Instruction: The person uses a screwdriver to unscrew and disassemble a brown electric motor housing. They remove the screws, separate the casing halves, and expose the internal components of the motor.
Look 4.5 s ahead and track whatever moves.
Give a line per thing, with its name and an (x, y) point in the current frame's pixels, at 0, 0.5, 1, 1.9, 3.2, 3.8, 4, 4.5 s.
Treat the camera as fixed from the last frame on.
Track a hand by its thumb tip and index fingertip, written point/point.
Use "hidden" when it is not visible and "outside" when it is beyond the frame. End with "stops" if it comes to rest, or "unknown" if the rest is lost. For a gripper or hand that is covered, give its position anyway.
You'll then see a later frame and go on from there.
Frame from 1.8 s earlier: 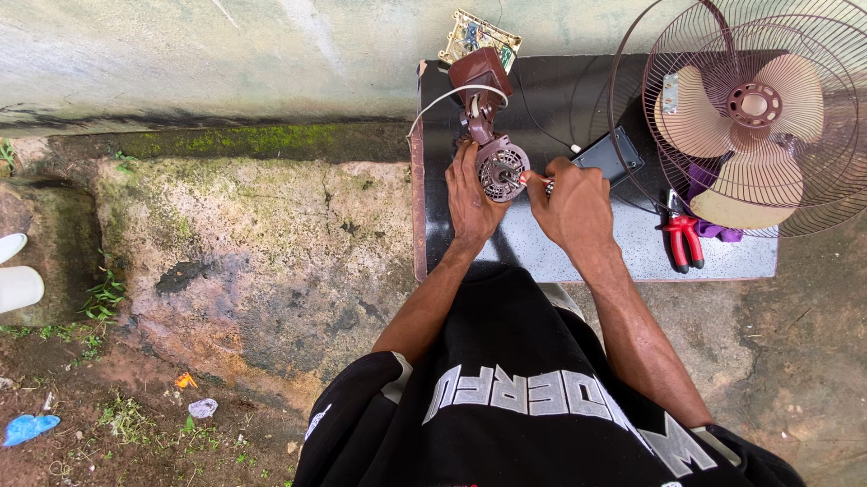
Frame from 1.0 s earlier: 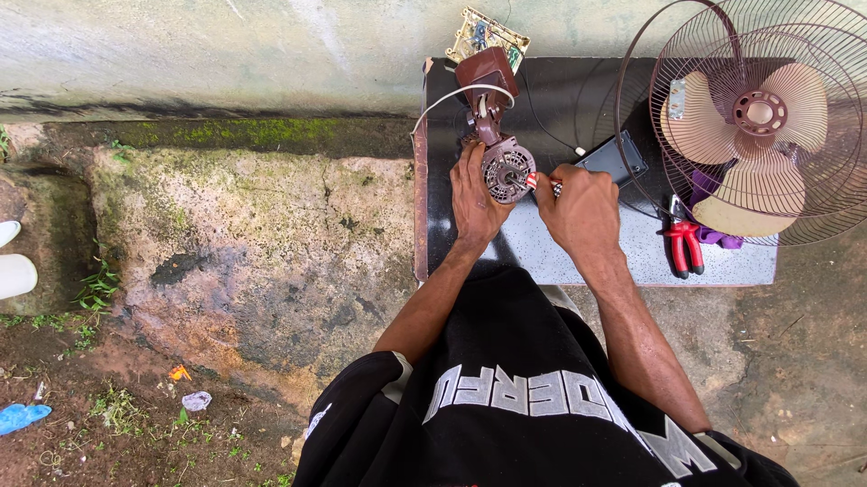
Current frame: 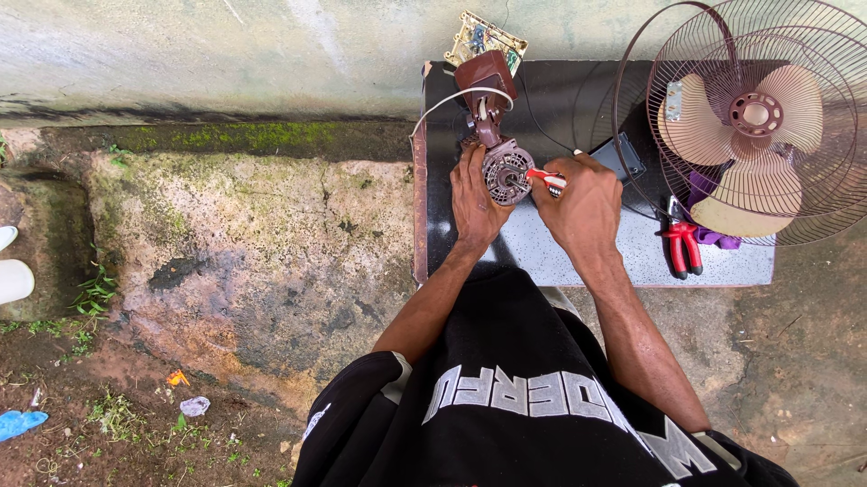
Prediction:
right hand: (534, 179)/(548, 167) (536, 178)/(552, 168) (532, 186)/(535, 167) (528, 177)/(556, 190) (521, 177)/(563, 133) (533, 176)/(556, 153) (521, 199)/(555, 155) (523, 189)/(542, 152)

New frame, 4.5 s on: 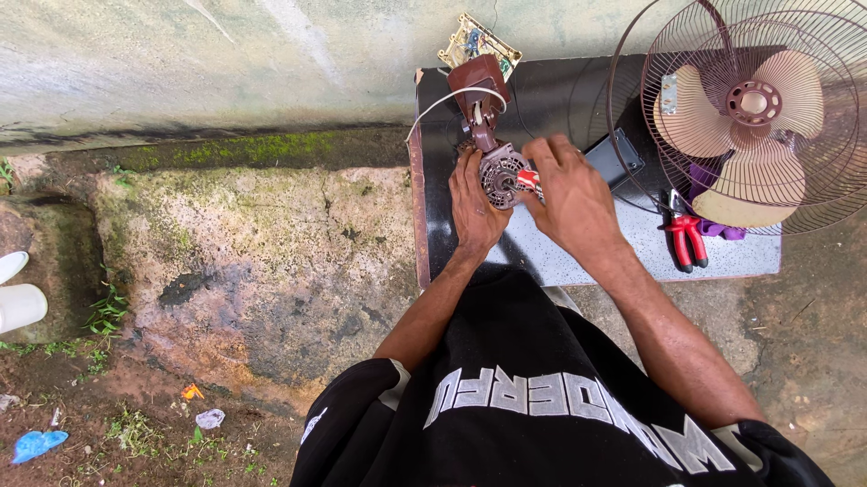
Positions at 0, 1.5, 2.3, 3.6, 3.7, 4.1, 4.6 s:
right hand: (514, 192)/(531, 154) (522, 182)/(544, 163) (529, 198)/(543, 180) (507, 205)/(519, 166) (523, 190)/(543, 186) (521, 187)/(525, 172) (540, 175)/(554, 153)

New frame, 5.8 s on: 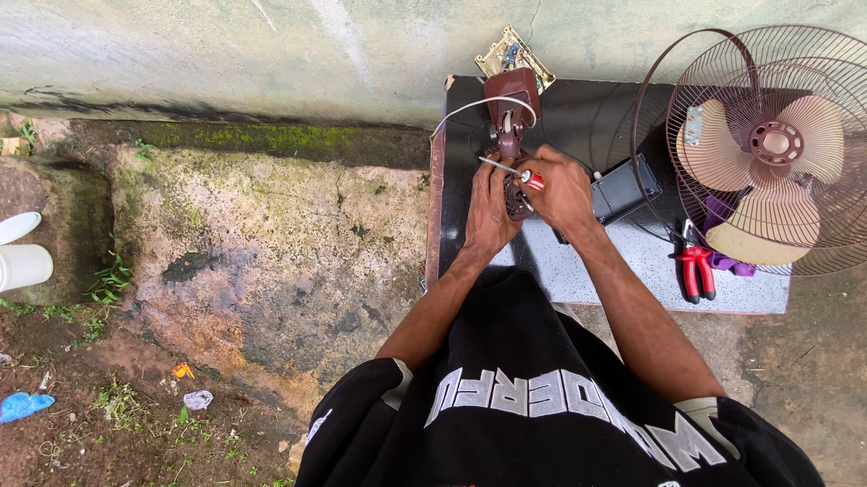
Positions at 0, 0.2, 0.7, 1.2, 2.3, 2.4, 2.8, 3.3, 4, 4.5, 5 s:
left hand: (522, 206)/(505, 157) (523, 209)/(510, 157) (526, 210)/(514, 157) (524, 208)/(515, 158) (526, 210)/(518, 159) stops
right hand: (519, 184)/(519, 170) (528, 187)/(523, 174) (529, 193)/(523, 177) (528, 193)/(528, 173) (534, 198)/(532, 178) (532, 197)/(529, 180) (533, 197)/(533, 178) stops

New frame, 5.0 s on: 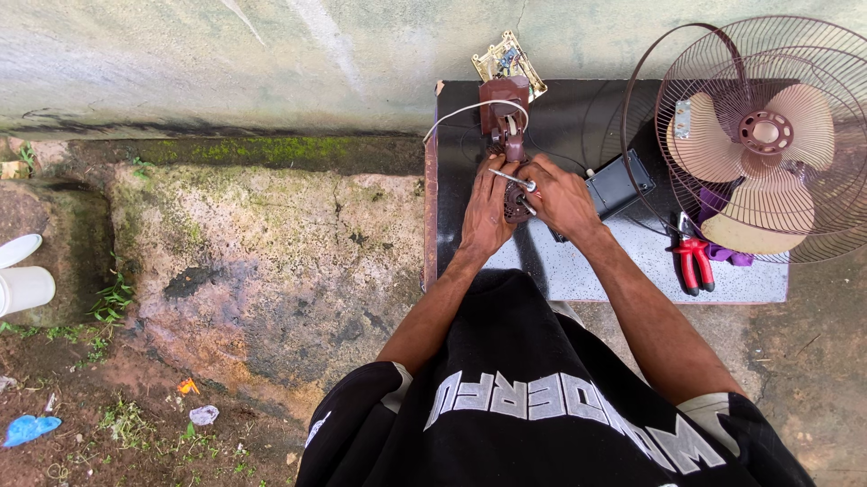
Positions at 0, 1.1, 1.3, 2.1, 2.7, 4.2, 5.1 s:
screwdriver with red and white striped handle: (528, 185) (529, 190) (529, 188) (527, 190) (549, 178) (556, 202) (554, 203)
right hand: (528, 194)/(527, 177) (527, 198)/(529, 180) (524, 197)/(525, 180) (528, 200)/(529, 184) (544, 194)/(555, 160) (557, 208)/(564, 184) (553, 214)/(562, 183)

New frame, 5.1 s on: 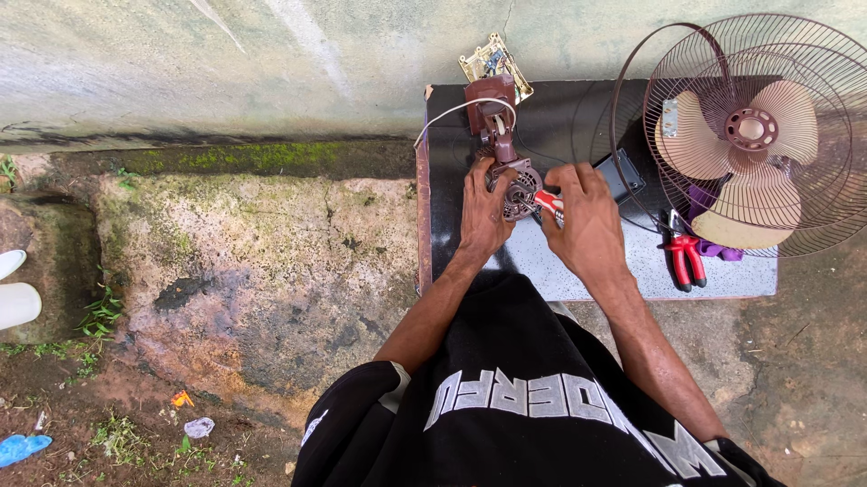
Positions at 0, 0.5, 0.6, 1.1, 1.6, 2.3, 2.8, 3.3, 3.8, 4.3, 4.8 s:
right hand: (547, 212)/(555, 181) (544, 212)/(555, 201) (545, 211)/(555, 194) (545, 201)/(557, 193) (548, 210)/(560, 191) (554, 197)/(568, 206) (551, 211)/(558, 189) (556, 196)/(568, 195) (554, 205)/(564, 194) stops

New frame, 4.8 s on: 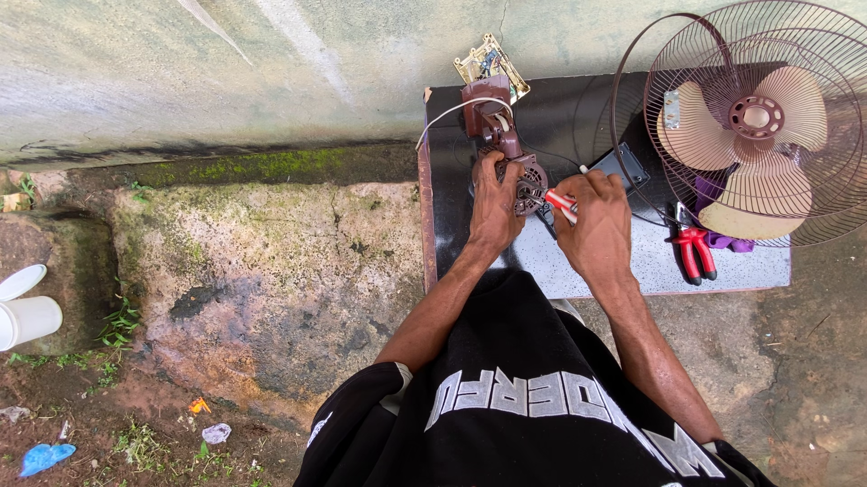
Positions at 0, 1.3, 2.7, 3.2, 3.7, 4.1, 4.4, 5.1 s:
screwdriver with red and white striped handle: (558, 202) (564, 205) (559, 205) (559, 206) (552, 196) (551, 194) (551, 195) (579, 191)
right hand: (556, 209)/(564, 193) (559, 212)/(568, 189) (555, 208)/(570, 186) (562, 200)/(568, 196) (546, 204)/(558, 179) (558, 205)/(553, 182) (552, 201)/(557, 179) (578, 205)/(586, 184)

